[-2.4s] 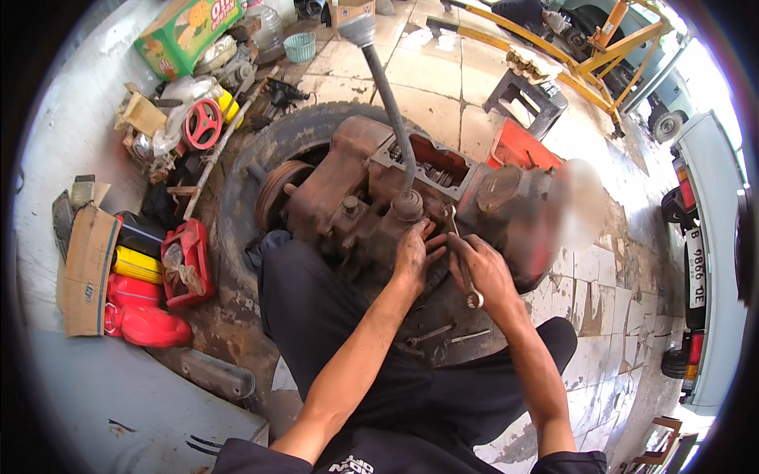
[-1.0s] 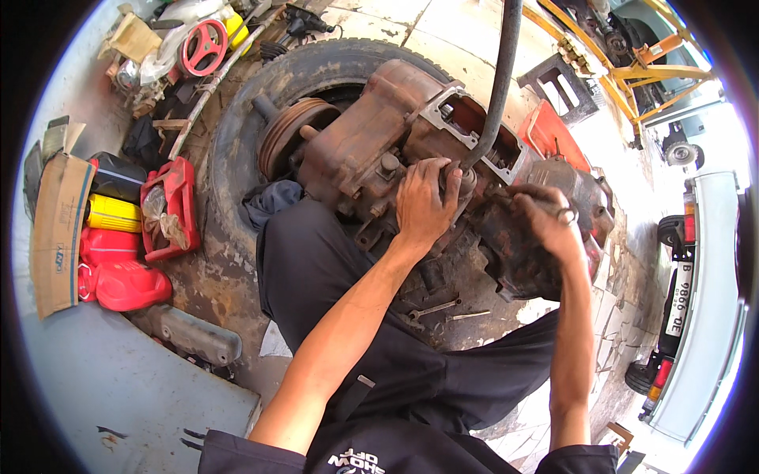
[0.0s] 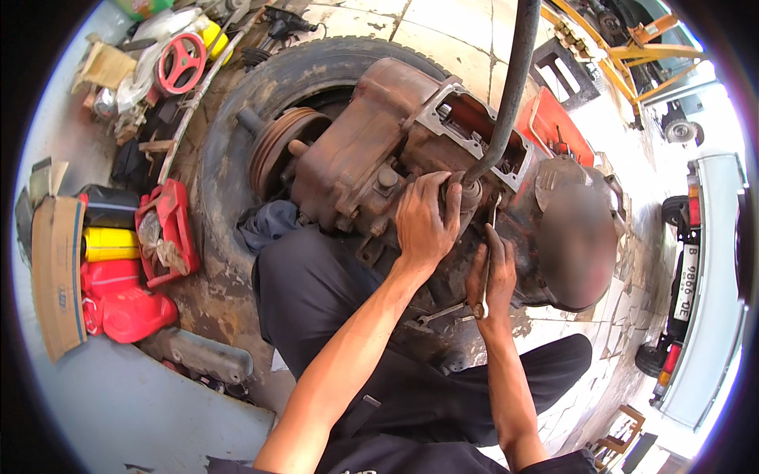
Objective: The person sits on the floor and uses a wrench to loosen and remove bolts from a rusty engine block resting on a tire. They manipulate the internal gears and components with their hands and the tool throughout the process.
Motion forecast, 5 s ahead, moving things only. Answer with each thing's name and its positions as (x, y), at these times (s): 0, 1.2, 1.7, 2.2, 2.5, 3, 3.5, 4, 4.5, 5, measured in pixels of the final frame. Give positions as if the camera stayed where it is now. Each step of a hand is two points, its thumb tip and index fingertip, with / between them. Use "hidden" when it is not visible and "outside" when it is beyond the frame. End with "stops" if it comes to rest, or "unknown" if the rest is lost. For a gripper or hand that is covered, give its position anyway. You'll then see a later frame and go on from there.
silver combination wrench: (487, 257) (529, 214) (500, 265) (477, 255) (474, 254) (562, 182) (492, 262) (484, 247) (527, 231) (478, 255)
left hand: (459, 187)/(447, 176) (447, 173)/(448, 181) (450, 170)/(445, 177) (449, 170)/(445, 179) stops
right hand: (487, 246)/(491, 225) (533, 208)/(525, 213) (497, 245)/(492, 239) (478, 238)/(479, 231) (477, 235)/(477, 228) (560, 171)/(546, 183) (492, 246)/(489, 240) (484, 228)/(484, 223) (519, 216)/(513, 215) (479, 240)/(478, 234)

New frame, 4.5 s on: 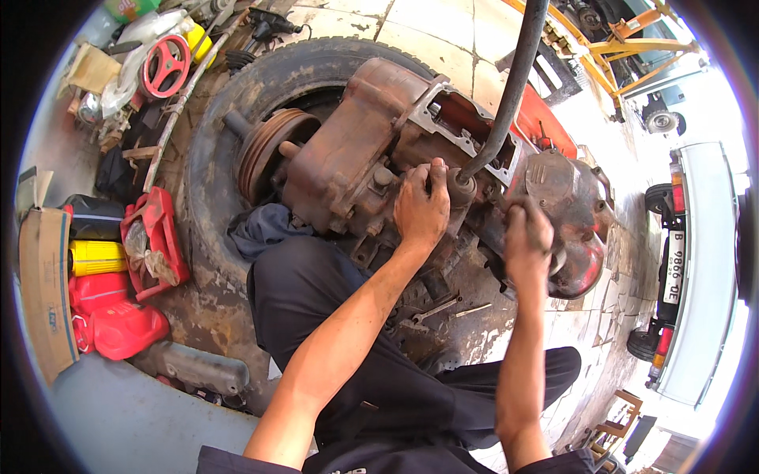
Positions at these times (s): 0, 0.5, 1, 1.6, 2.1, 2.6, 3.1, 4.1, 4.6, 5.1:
silver combination wrench: (522, 225) (474, 251) (535, 211) (492, 252) (477, 244) (531, 209) (472, 249) (484, 252) (469, 245) (533, 174)
right hand: (514, 211)/(508, 210) (475, 236)/(474, 230) (515, 199)/(515, 196) (491, 235)/(488, 232) (477, 229)/(477, 220) (510, 201)/(506, 198) (469, 237)/(472, 226) (481, 235)/(480, 229) (467, 232)/(470, 223) (509, 181)/(508, 183)

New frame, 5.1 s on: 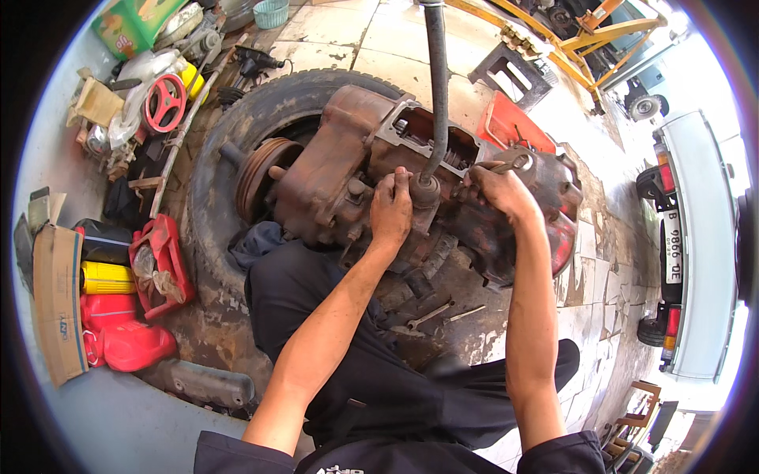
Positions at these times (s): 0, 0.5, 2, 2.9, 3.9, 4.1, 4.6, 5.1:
silver combination wrench: (496, 169) (449, 246) (445, 241) (451, 239) (492, 170) (469, 219) (438, 238) (488, 171)
left hand: (400, 168)/(409, 177) (405, 169)/(410, 179) (401, 167)/(411, 179) (406, 170)/(408, 178) (423, 183)/(407, 175) (425, 186)/(404, 173) stops
right hand: (474, 179)/(474, 182) (445, 235)/(444, 228) (440, 230)/(442, 223) (446, 227)/(447, 223) (474, 178)/(471, 183) (460, 205)/(461, 205) (433, 231)/(438, 225) (467, 176)/(465, 186)

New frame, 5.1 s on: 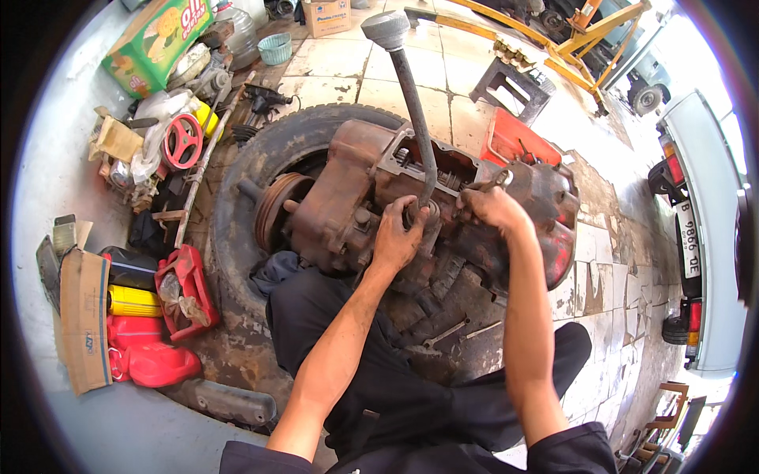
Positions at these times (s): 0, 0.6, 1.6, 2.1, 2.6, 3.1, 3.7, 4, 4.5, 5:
silver combination wrench: (483, 190) (445, 259) (454, 258) (443, 260) (445, 255) (496, 187) (446, 259) (450, 248) (463, 193) (440, 260)
right hand: (463, 197)/(462, 207) (437, 252)/(442, 246) (446, 248)/(447, 243) (438, 252)/(440, 244) (439, 248)/(445, 243) (476, 193)/(477, 198) (440, 248)/(443, 245) (446, 231)/(449, 232) (445, 196)/(455, 203) (436, 253)/(439, 245)

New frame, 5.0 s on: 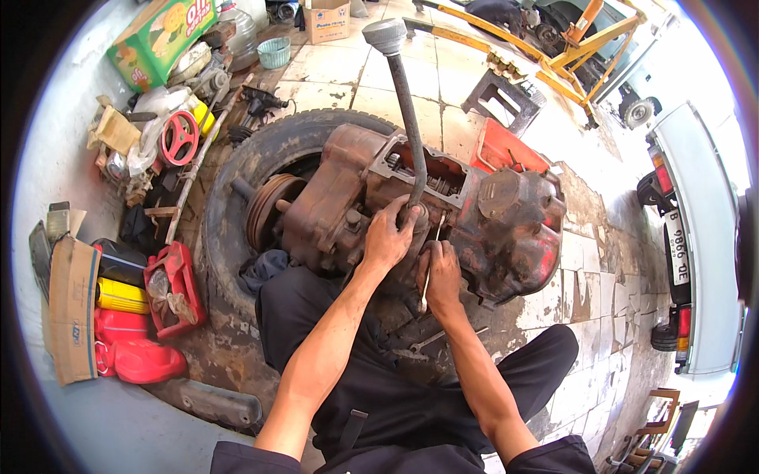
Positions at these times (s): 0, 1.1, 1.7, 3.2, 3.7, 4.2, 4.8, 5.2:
silver combination wrench: (431, 263) (440, 266) (458, 232) (434, 265) (479, 202) (445, 261) (436, 264) (476, 192)
right hand: (426, 256)/(429, 249) (431, 255)/(433, 249) (443, 220)/(449, 220) (429, 253)/(433, 246) (454, 206)/(456, 211) (435, 248)/(438, 244) (431, 251)/(434, 244) (452, 200)/(454, 210)

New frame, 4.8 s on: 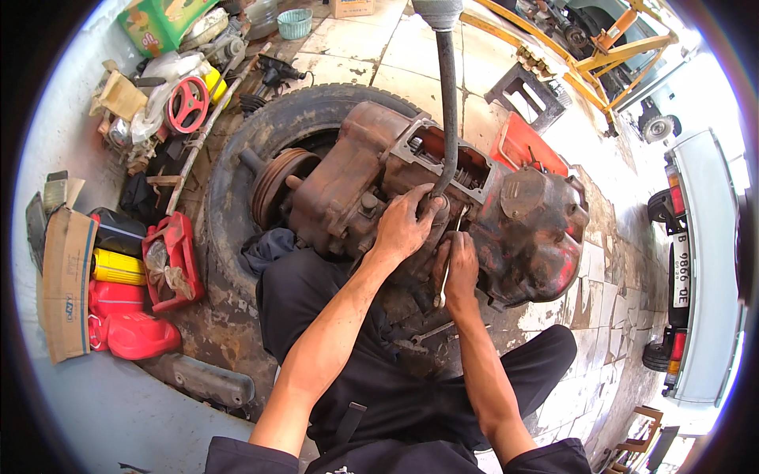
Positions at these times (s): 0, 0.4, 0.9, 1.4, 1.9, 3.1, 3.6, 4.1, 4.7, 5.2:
silver combination wrench: (449, 258) (498, 188) (456, 263) (457, 242) (479, 251) (501, 205) (449, 257) (496, 179) (447, 259) (495, 186)
right hand: (446, 244)/(450, 237) (473, 193)/(474, 203) (452, 248)/(452, 242) (450, 225)/(456, 224) (468, 232)/(465, 230) (475, 200)/(477, 206) (445, 244)/(448, 240) (477, 188)/(476, 201) (441, 247)/(446, 242) (474, 190)/(473, 203)

